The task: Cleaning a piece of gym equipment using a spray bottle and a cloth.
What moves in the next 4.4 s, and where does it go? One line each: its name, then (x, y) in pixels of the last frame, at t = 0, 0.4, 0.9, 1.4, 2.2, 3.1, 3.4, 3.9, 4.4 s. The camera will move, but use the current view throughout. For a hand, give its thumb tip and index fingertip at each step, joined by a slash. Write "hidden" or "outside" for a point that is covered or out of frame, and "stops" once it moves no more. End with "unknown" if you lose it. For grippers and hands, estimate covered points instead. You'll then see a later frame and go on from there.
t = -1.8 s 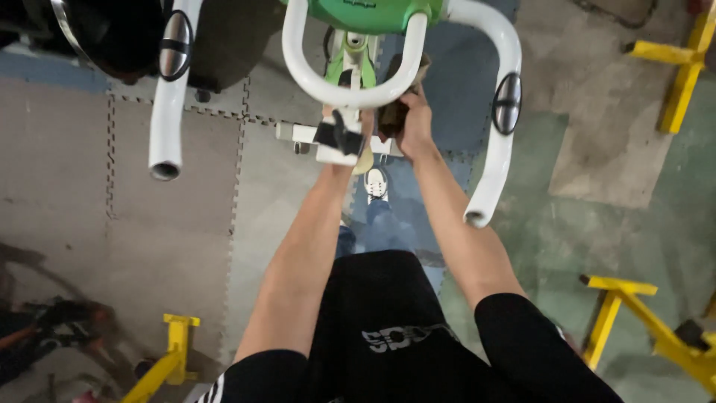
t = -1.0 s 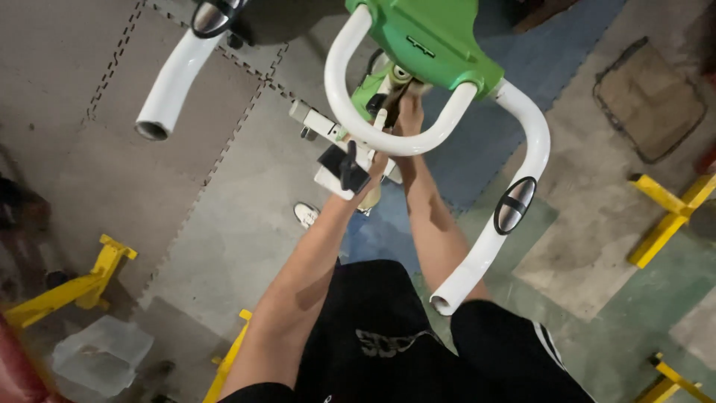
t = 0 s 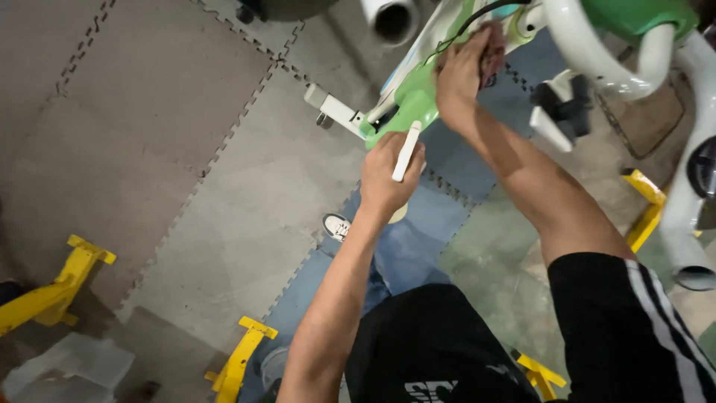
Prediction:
pale yellow spray bottle with white trigger: (402, 176) (383, 192) (403, 173) (442, 155) (492, 176) (479, 179) (473, 183) (451, 174) (397, 200)
brown cleaning cloth: (483, 54) (457, 73) (446, 87) (477, 67) (494, 68) (482, 88) (473, 74) (458, 80) (443, 87)
left hand: (422, 149)/(416, 146) (403, 168)/(397, 156) (425, 149)/(420, 141) (458, 128)/(454, 119) (508, 126)/(503, 99) (499, 111)/(490, 104) (488, 131)/(482, 114) (463, 146)/(458, 138) (405, 175)/(400, 170)
right hand: (457, 78)/(461, 52) (450, 84)/(457, 55) (447, 111)/(438, 81) (456, 93)/(470, 63) (482, 94)/(493, 76) (489, 94)/(477, 81) (490, 61)/(477, 66) (446, 116)/(452, 94) (412, 131)/(411, 94)

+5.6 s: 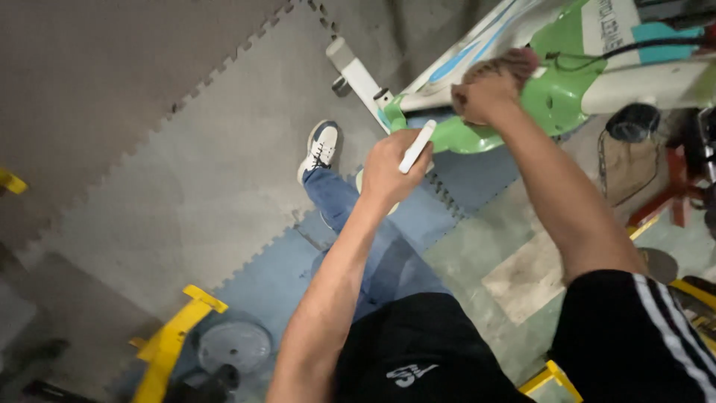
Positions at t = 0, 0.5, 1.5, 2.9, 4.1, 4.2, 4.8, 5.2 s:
pale yellow spray bottle with white trigger: (401, 163) (402, 98) (383, 64) (380, 70) (368, 83) (371, 82) (362, 89) (354, 98)
brown cleaning cloth: (499, 76) (479, 84) (455, 96) (434, 136) (433, 144) (431, 144) (437, 143) (420, 144)
left hand: (429, 147)/(430, 138) (431, 87)/(430, 81) (412, 57)/(413, 60) (404, 69)/(406, 70) (390, 82)/(391, 83) (395, 82)/(396, 81) (386, 86)/(386, 87) (377, 90)/(373, 94)
right hand: (465, 102)/(471, 90) (454, 113)/(458, 96) (432, 108)/(439, 90) (412, 139)/(430, 130) (411, 151)/(438, 132) (407, 147)/(434, 127) (419, 144)/(439, 131) (402, 141)/(410, 132)

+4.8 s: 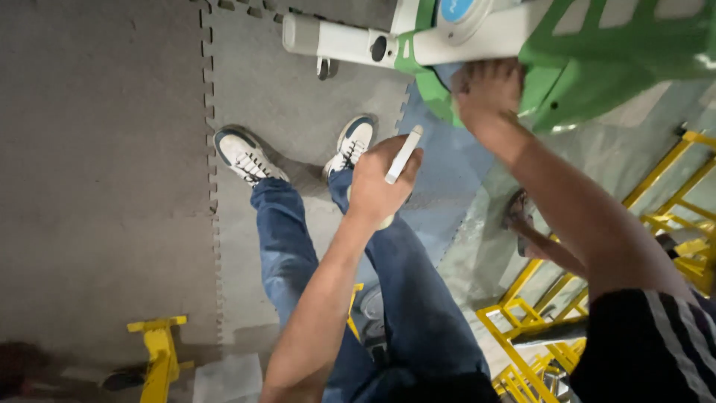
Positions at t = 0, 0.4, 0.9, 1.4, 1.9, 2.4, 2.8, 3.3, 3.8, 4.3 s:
pale yellow spray bottle with white trigger: (392, 175) (377, 157) (408, 131) (411, 132) (398, 134) (388, 143) (373, 138) (358, 131) (354, 124) (358, 121)
brown cleaning cloth: (483, 76) (459, 84) (541, 35) (523, 48) (462, 47) (429, 40) (421, 43) (415, 56) (391, 54) (392, 39)
left hand: (417, 153)/(415, 146) (395, 128)/(392, 131) (426, 109)/(427, 104) (434, 107)/(432, 106) (416, 106)/(413, 102) (403, 117)/(400, 114) (385, 110)/(386, 111) (372, 103)/(371, 106) (368, 99)/(367, 102) (371, 97)/(368, 97)
right hand: (461, 92)/(478, 55) (435, 94)/(438, 74) (470, 54)/(477, 15) (489, 85)/(483, 82) (448, 72)/(447, 36) (410, 65)/(407, 36) (405, 70)/(406, 41) (397, 75)/(400, 44) (374, 69)/(378, 43) (369, 56)/(373, 46)

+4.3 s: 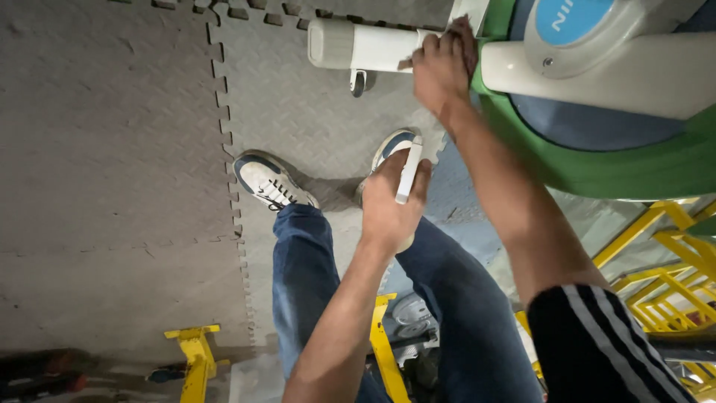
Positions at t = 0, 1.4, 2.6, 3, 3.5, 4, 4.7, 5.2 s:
pale yellow spray bottle with white trigger: (405, 190) (364, 171) (379, 178) (385, 181) (395, 187) (406, 192) (472, 244) (531, 259)
brown cleaning cloth: (450, 47) (370, 37) (414, 34) (395, 81) (388, 75) (444, 102) (511, 165) (534, 187)
left hand: (425, 162)/(419, 156) (378, 145)/(372, 139) (395, 154)/(388, 144) (402, 156)/(396, 146) (411, 163)/(405, 154) (424, 164)/(420, 155) (514, 233)/(507, 216) (607, 263)/(585, 236)
right hand: (419, 69)/(424, 55) (337, 52)/(352, 19) (383, 38)/(412, 7) (397, 104)/(393, 67) (379, 95)/(393, 70) (486, 100)/(471, 86) (533, 193)/(531, 148) (594, 185)/(592, 157)

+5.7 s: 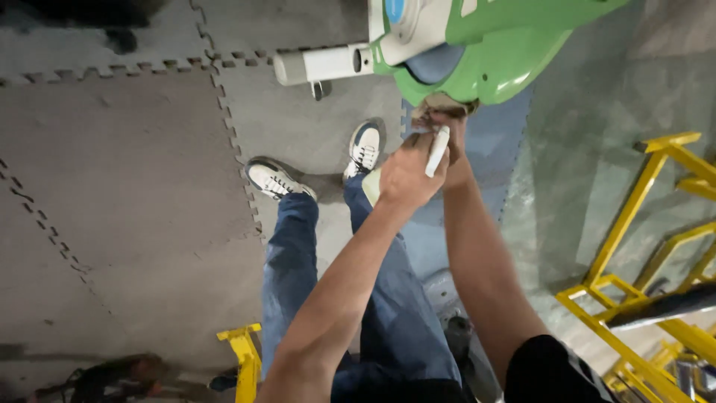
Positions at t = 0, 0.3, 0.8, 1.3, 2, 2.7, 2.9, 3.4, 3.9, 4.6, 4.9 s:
pale yellow spray bottle with white trigger: (414, 167) (428, 170) (449, 217) (586, 228) (647, 200) (715, 161) outside outside outside outside outside
brown cleaning cloth: (441, 110) (484, 112) (530, 40) (503, 36) (533, 73) (629, 11) outside outside outside outside (579, 7)
left hand: (447, 155)/(439, 137) (463, 157)/(453, 142) (499, 202)/(488, 180) (635, 205)/(624, 187) (689, 162)/(664, 155) outside outside outside outside outside outside
right hand: (447, 110)/(455, 95) (481, 116)/(492, 88) (527, 46)/(551, 26) (497, 44)/(495, 21) (535, 83)/(523, 66) (628, 9)/outside outside outside outside outside (521, 71)/(534, 30)

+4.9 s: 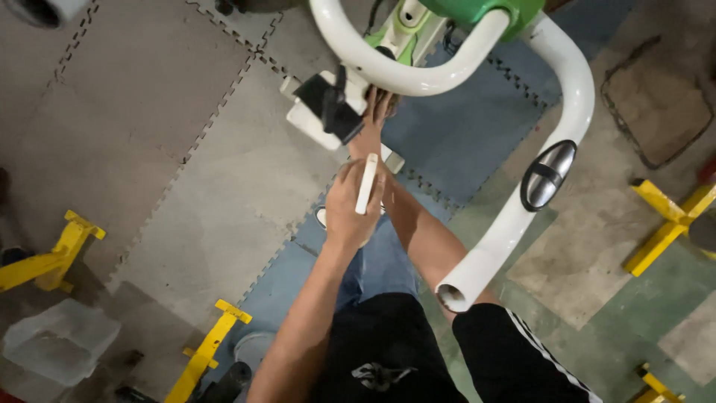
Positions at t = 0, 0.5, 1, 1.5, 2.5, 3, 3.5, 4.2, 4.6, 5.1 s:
pale yellow spray bottle with white trigger: (364, 195) (380, 200) (398, 203) (379, 216) (370, 209) (389, 191) (390, 176) (394, 184) (388, 187) (376, 197)
brown cleaning cloth: (383, 103) (393, 89) (398, 101) (395, 111) (406, 103) (422, 75) (412, 56) (381, 102) (362, 96) (338, 109)
left hand: (380, 179)/(368, 159) (390, 180)/(378, 167) (404, 180)/(390, 169) (385, 193)/(375, 184) (366, 190)/(360, 185) (386, 172)/(380, 166) (391, 156)/(385, 149) (395, 167)/(389, 161) (387, 169)/(382, 162) (372, 178)/(366, 172)
right hand: (348, 115)/(355, 91) (401, 76)/(394, 82) (396, 112)/(394, 108) (394, 115)/(388, 101) (408, 104)/(403, 99) (422, 53)/(409, 53) (417, 70)/(406, 45) (384, 116)/(365, 112) (383, 114)/(361, 112) (345, 119)/(342, 109)

